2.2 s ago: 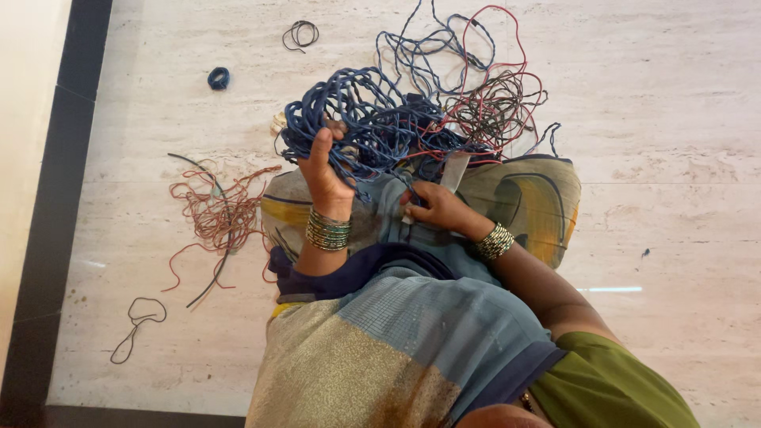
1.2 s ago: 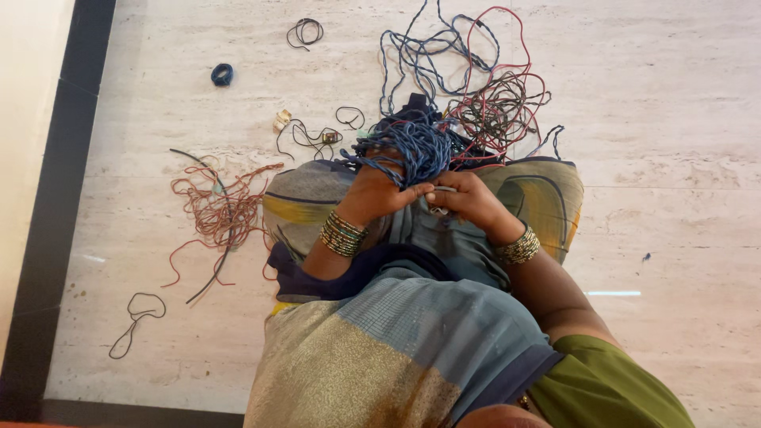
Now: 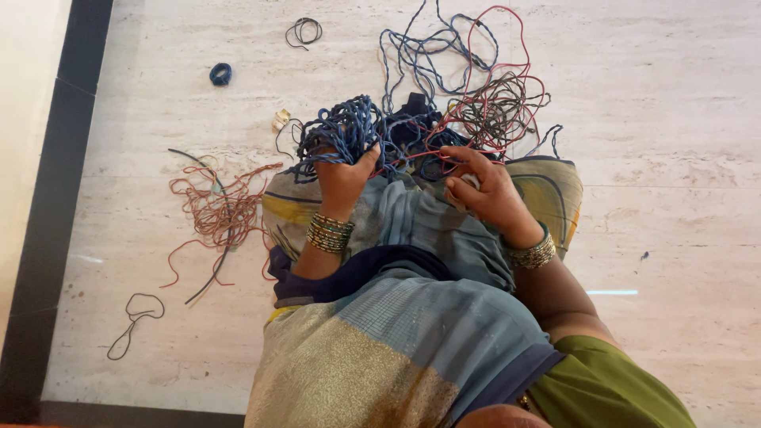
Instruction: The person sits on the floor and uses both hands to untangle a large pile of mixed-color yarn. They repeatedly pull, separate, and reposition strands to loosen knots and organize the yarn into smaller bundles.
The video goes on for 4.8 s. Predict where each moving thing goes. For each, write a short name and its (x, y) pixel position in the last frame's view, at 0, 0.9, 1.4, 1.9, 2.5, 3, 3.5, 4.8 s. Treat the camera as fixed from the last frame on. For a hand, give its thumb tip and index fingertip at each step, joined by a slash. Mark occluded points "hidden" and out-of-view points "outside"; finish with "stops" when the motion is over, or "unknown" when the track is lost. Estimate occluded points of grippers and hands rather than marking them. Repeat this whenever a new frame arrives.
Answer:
blue twisted cord bundle: (342, 133) (334, 126) (410, 177) (352, 126) (374, 137) (404, 126) (346, 118) (376, 176)
grey-beige cloth rag: (464, 187) (448, 204) hidden hidden (405, 118) (465, 158) (427, 188) hidden
left hand: (378, 146)/(360, 132) (374, 143)/(353, 134) (398, 207)/(404, 169) (311, 142)/(328, 118) (401, 147)/(399, 125) (376, 129)/(394, 108) (298, 119)/(318, 107) (353, 200)/(372, 156)
right hand: (451, 182)/(445, 158) (433, 211)/(422, 186) (450, 125)/(450, 118) (439, 140)/(435, 134) (412, 111)/(394, 86) (456, 119)/(443, 115) (434, 165)/(428, 166) (398, 194)/(386, 188)

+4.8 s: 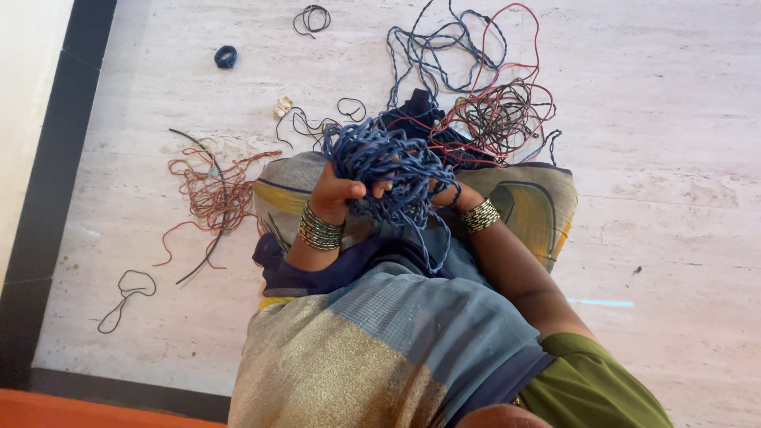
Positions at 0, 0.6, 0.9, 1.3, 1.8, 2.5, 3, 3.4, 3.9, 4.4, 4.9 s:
blue twisted cord bundle: (386, 170) (309, 121) (361, 133) (346, 124) (379, 132) (381, 140) (362, 131) (310, 106) (369, 133) (375, 138) (383, 121)
grey-beige cloth rag: hidden (404, 189) (405, 194) (406, 198) (411, 213) (408, 217) (415, 201) (396, 203) (407, 202) (418, 202) (439, 194)
left hand: (363, 192)/(386, 149) (326, 122)/(314, 117) (399, 151)/(379, 136) (386, 145)/(359, 128) (394, 153)/(385, 143) (369, 153)/(374, 136) (355, 143)/(353, 133) (275, 127)/(280, 112) (405, 159)/(384, 144) (405, 179)/(388, 152) (408, 160)/(392, 132)
right hand: (406, 190)/(393, 183) (395, 176)/(394, 162) (388, 197)/(388, 182) (402, 181)/(392, 164) (390, 194)/(389, 179) (393, 203)/(386, 191) (406, 175)/(405, 169) (382, 201)/(375, 194) (392, 194)/(391, 181) (405, 186)/(414, 174) (424, 164)/(421, 151)

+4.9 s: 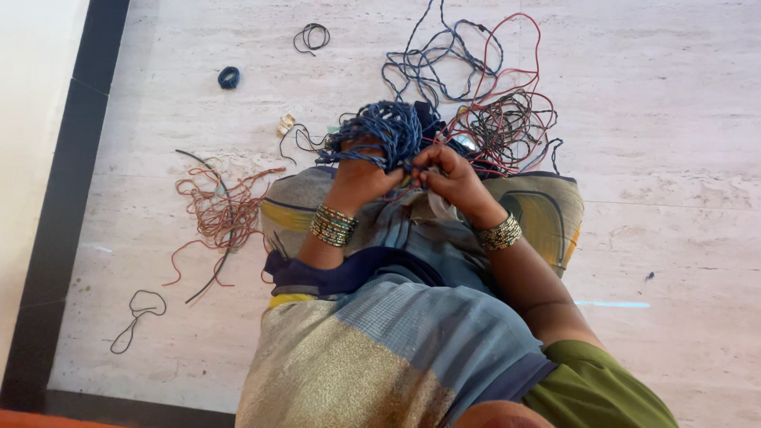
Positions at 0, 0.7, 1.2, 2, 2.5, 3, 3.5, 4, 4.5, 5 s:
blue twisted cord bundle: (380, 133) (360, 128) (350, 123) (347, 101) (351, 110) (339, 99) (342, 60) (362, 88) (368, 98) (392, 114)
grey-beige cloth rag: (438, 203) (433, 197) (421, 203) (436, 199) (434, 192) (438, 169) (449, 153) (427, 171) (441, 181) (456, 191)
left hand: (407, 171)/(390, 144) (390, 147)/(374, 132) (380, 136)/(363, 126) (383, 119)/(360, 104) (378, 126)/(360, 111) (368, 106)/(350, 91) (385, 72)/(361, 53) (403, 105)/(376, 89) (402, 124)/(385, 102) (413, 143)/(398, 116)
right hand: (422, 174)/(419, 161) (437, 144)/(435, 135) (401, 181)/(407, 171) (412, 146)/(416, 144) (421, 145)/(416, 139) (423, 100)/(423, 95) (440, 123)/(441, 100) (418, 129)/(417, 112) (420, 146)/(417, 137) (441, 152)/(434, 141)

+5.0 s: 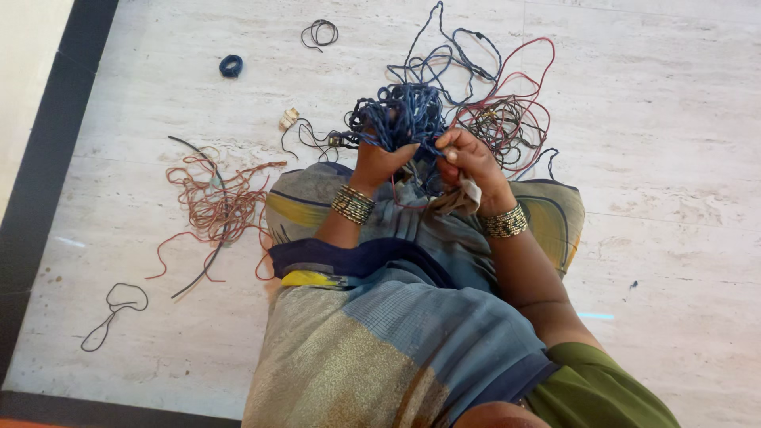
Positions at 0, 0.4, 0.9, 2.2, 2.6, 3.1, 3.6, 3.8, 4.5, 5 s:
blue twisted cord bundle: (398, 117) (348, 96) (344, 106) (253, 114) (292, 103) (331, 100) (301, 112) (298, 118) (302, 113) (264, 114)
red and dark cord tangle: (502, 131) (504, 125) (501, 127) (492, 129) (518, 106) (512, 127) stops
grey-beige cloth rag: (459, 196) (456, 192) (462, 198) (520, 164) (514, 188) (489, 193) (469, 196) (479, 156) (476, 161) (419, 174)
left hand: (416, 147)/(402, 118) (379, 120)/(364, 108) (372, 136)/(349, 114) (258, 125)/(244, 115) (306, 116)/(292, 111) (334, 110)/(320, 99) (313, 119)/(291, 109) (316, 121)/(293, 114) (333, 130)/(311, 124) (286, 131)/(268, 127)
right hand: (446, 157)/(440, 146) (450, 163)/(452, 145) (466, 168)/(454, 135) (520, 100)/(521, 91) (485, 167)/(470, 124) (407, 171)/(405, 137) (453, 125)/(452, 120) (523, 85)/(514, 87) (491, 98)/(492, 65) (434, 171)/(418, 172)

